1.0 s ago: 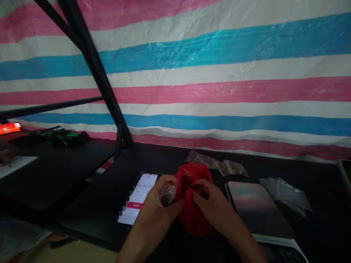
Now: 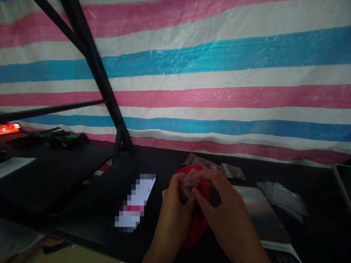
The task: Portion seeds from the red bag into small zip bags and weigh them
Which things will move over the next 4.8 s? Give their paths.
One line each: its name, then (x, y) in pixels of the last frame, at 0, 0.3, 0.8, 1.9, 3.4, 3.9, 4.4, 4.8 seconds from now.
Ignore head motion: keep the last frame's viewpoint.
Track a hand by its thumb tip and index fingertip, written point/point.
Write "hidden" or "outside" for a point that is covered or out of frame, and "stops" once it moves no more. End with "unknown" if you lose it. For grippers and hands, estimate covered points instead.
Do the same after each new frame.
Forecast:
red plastic bag of seeds: (196, 205) (196, 205) (196, 205) hidden (187, 203) stops
small clear scoop cup: (191, 180) (199, 173) (194, 181) (186, 195) (193, 185) (193, 177) (186, 180) hidden
small clear zip bag: (185, 192) (177, 186) (193, 203) hidden (165, 189) (186, 193) (183, 193) (172, 191)
left hand: (194, 192)/(190, 177) (186, 181)/(180, 173) (188, 179)/(197, 174) unknown
right hand: (198, 189)/(191, 180) (200, 181)/(198, 174) (198, 190)/(191, 185) (194, 209)/(189, 209) (195, 181)/(194, 182) (196, 185)/(192, 178) (193, 189)/(184, 178) (186, 193)/(181, 189)

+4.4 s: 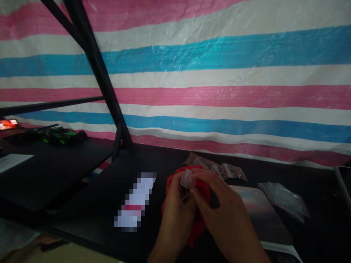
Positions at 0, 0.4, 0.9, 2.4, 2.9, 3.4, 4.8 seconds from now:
small clear scoop cup: (187, 179) hidden hidden (179, 191) stops
small clear zip bag: (184, 193) (173, 190) (212, 197) (252, 208) (252, 208) (252, 208) (200, 208)
left hand: (199, 189)/(193, 174) (183, 183)/(174, 173) (221, 192)/(214, 187) unknown
right hand: (196, 189)/(186, 178) (187, 193)/(183, 189) (225, 177)/(219, 189) (282, 184)/(271, 191) (265, 185)/(260, 190) (254, 185)/(253, 181) (191, 195)/(184, 194)

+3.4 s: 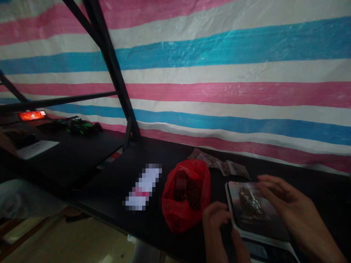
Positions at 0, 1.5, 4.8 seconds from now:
small clear zip bag: (250, 202) (200, 200) (251, 195)
left hand: (228, 223)/(225, 205) (199, 205)/(199, 204) unknown
right hand: (254, 182)/(254, 179) (192, 186)/(186, 185) (272, 192)/(265, 194)

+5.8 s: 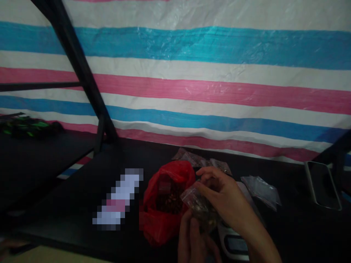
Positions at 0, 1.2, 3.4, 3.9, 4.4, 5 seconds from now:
small clear zip bag: (200, 207) (189, 200) (236, 199) (208, 203) (203, 201) (202, 199)
right hand: (196, 182)/(195, 177) (191, 186)/(191, 185) (246, 182)/(244, 188) (214, 191)/(213, 182) (209, 187)/(211, 181) (209, 187)/(213, 175)

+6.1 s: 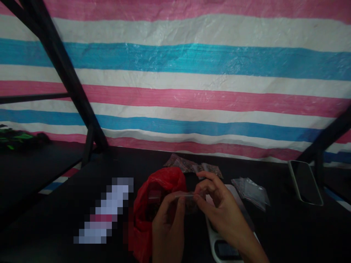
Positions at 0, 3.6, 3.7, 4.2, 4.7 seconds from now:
small clear zip bag: (188, 202) (196, 174) stops
small clear zip bag: hidden (234, 188) (225, 214) (203, 228) (162, 224)
left hand: (183, 198)/(186, 197) (215, 236)/(211, 214) (220, 238)/(209, 207) (211, 231)/(201, 205) (168, 226)/(162, 202)
right hand: (194, 194)/(196, 176) (240, 196)/(232, 186) (226, 212)/(213, 199) (205, 214)/(193, 201) (168, 190)/(164, 188)

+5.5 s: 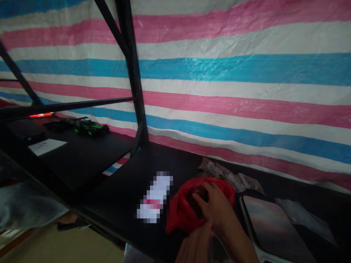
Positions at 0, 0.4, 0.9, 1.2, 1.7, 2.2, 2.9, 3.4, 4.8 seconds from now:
small clear scoop cup: (200, 193) (208, 194) (206, 201) (210, 202) (207, 206) (208, 205) (206, 199) (211, 194) (206, 190)
small clear zip bag: hidden hidden (185, 214) (196, 226) (190, 217) (191, 217) (193, 216) (190, 213) hidden
right hand: (198, 191)/(197, 187) (211, 198)/(202, 191) (209, 203)/(201, 198) (217, 206)/(209, 200) (212, 211)/(204, 205) (212, 210)/(205, 204) (207, 204)/(201, 197) (213, 196)/(207, 189) (207, 194)/(202, 186)

